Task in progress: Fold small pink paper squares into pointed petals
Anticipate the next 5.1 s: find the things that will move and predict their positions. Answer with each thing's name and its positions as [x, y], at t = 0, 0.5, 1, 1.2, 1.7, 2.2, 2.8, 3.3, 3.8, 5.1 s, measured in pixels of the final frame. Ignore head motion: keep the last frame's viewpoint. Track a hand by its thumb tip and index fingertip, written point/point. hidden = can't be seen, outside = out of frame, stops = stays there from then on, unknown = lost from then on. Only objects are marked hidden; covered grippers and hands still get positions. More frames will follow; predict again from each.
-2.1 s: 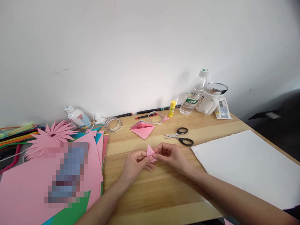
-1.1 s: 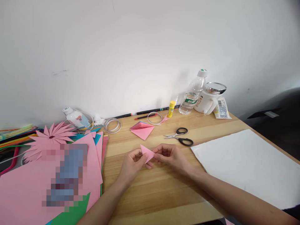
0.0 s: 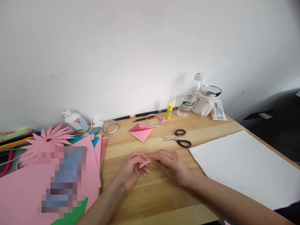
folded pink paper petal: [144, 161] [147, 162] [146, 161] [145, 160] [145, 153] [152, 152] [151, 156] [151, 156] [151, 157] [152, 155]
left hand: [146, 161]/[146, 159] [151, 162]/[151, 159] [152, 158]/[149, 164] [150, 157]/[146, 164] [150, 154]/[152, 156] [152, 156]/[153, 151] [150, 155]/[153, 164] [152, 158]/[152, 166] [153, 158]/[154, 166] [154, 159]/[152, 166]
right hand: [154, 163]/[147, 160] [150, 158]/[157, 169] [149, 159]/[154, 168] [148, 163]/[154, 169] [150, 158]/[151, 158] [152, 155]/[154, 158] [152, 158]/[153, 158] [151, 158]/[153, 159] [151, 159]/[153, 160] [153, 156]/[154, 156]

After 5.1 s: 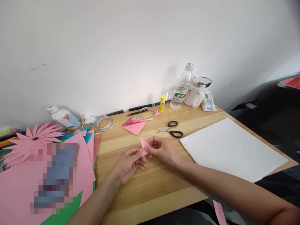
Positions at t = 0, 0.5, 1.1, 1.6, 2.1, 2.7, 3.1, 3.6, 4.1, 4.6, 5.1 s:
left hand: [146, 151]/[145, 157] [146, 151]/[143, 158] [144, 149]/[142, 157] [146, 150]/[142, 157] [143, 149]/[144, 154] [141, 150]/[139, 156] [145, 150]/[143, 151] [144, 148]/[143, 153] [142, 148]/[139, 148] [143, 149]/[142, 149] [142, 150]/[142, 147]

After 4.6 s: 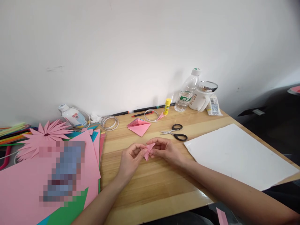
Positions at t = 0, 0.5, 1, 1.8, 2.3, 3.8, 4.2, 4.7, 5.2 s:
right hand: [151, 153]/[148, 145] [151, 153]/[151, 148] [151, 153]/[150, 147] [150, 153]/[151, 153] [150, 149]/[152, 151] [152, 148]/[149, 146] [154, 149]/[150, 147] [154, 153]/[151, 150] [153, 152]/[150, 149]

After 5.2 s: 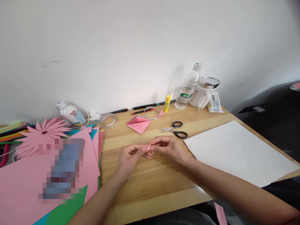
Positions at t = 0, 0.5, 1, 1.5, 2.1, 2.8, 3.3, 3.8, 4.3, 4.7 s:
folded pink paper petal: [149, 148] [151, 149] [152, 147] [150, 146] [149, 149] [150, 151] [151, 151] [151, 148] [153, 152] [154, 155]
left hand: [147, 149]/[149, 149] [151, 152]/[151, 154] [148, 151]/[147, 161] [148, 152]/[150, 159] [149, 152]/[151, 161] [152, 153]/[150, 164] [152, 152]/[154, 159] [149, 150]/[150, 158] [152, 155]/[152, 163] [153, 157]/[154, 165]
right hand: [152, 150]/[150, 147] [150, 152]/[148, 151] [149, 152]/[147, 145] [151, 150]/[151, 148] [151, 149]/[153, 148] [153, 145]/[157, 147] [152, 146]/[153, 147] [153, 140]/[154, 148] [149, 154]/[153, 159] [150, 155]/[157, 158]

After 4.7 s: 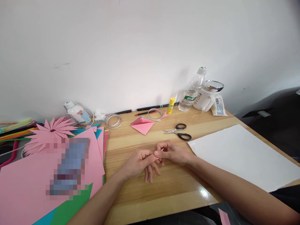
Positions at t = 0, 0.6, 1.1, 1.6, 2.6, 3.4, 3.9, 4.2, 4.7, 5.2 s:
folded pink paper petal: [158, 154] [151, 153] [152, 149] [152, 148] [154, 146] [153, 147] [154, 149] [152, 146] [156, 134] [164, 120]
left hand: [158, 156]/[159, 165] [154, 149]/[156, 158] [152, 145]/[156, 155] [153, 147]/[153, 154] [155, 149]/[155, 157] [155, 148]/[155, 157] [155, 148]/[154, 156] [151, 146]/[151, 153] [145, 143]/[146, 141] [148, 148]/[149, 136]
right hand: [155, 155]/[162, 158] [148, 147]/[153, 156] [150, 143]/[154, 153] [177, 125]/[179, 142] [155, 150]/[154, 148] [156, 144]/[158, 147] [155, 146]/[157, 147] [156, 146]/[155, 146] [159, 132]/[161, 136] [170, 122]/[170, 124]

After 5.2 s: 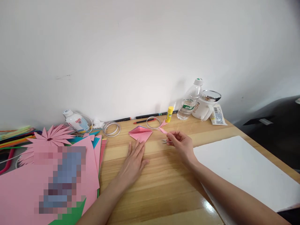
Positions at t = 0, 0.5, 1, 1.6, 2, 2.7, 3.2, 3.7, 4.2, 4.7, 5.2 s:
folded pink paper petal: [163, 131] [175, 125] stops
small pink paper square: [142, 136] [142, 136] [146, 135] [153, 144] [154, 149] [149, 160] [149, 158] [150, 158] [150, 159] [149, 163] [151, 163]
left hand: [147, 160]/[148, 146] [146, 158]/[146, 142] [140, 157]/[142, 143] [147, 168]/[156, 158] [139, 152]/[138, 147] [149, 160]/[150, 157] [144, 155]/[147, 152] [145, 157]/[148, 155] [141, 152]/[145, 150] [149, 160]/[150, 159] [151, 162]/[151, 161]
right hand: [169, 133]/[170, 135] [162, 142]/[162, 141] [160, 144]/[159, 140] [159, 141]/[156, 146] [156, 147]/[156, 150] [152, 159]/[150, 161] [153, 153]/[152, 157] [157, 145]/[154, 150] [153, 155]/[153, 153] [152, 160]/[153, 157] [152, 158]/[152, 159]

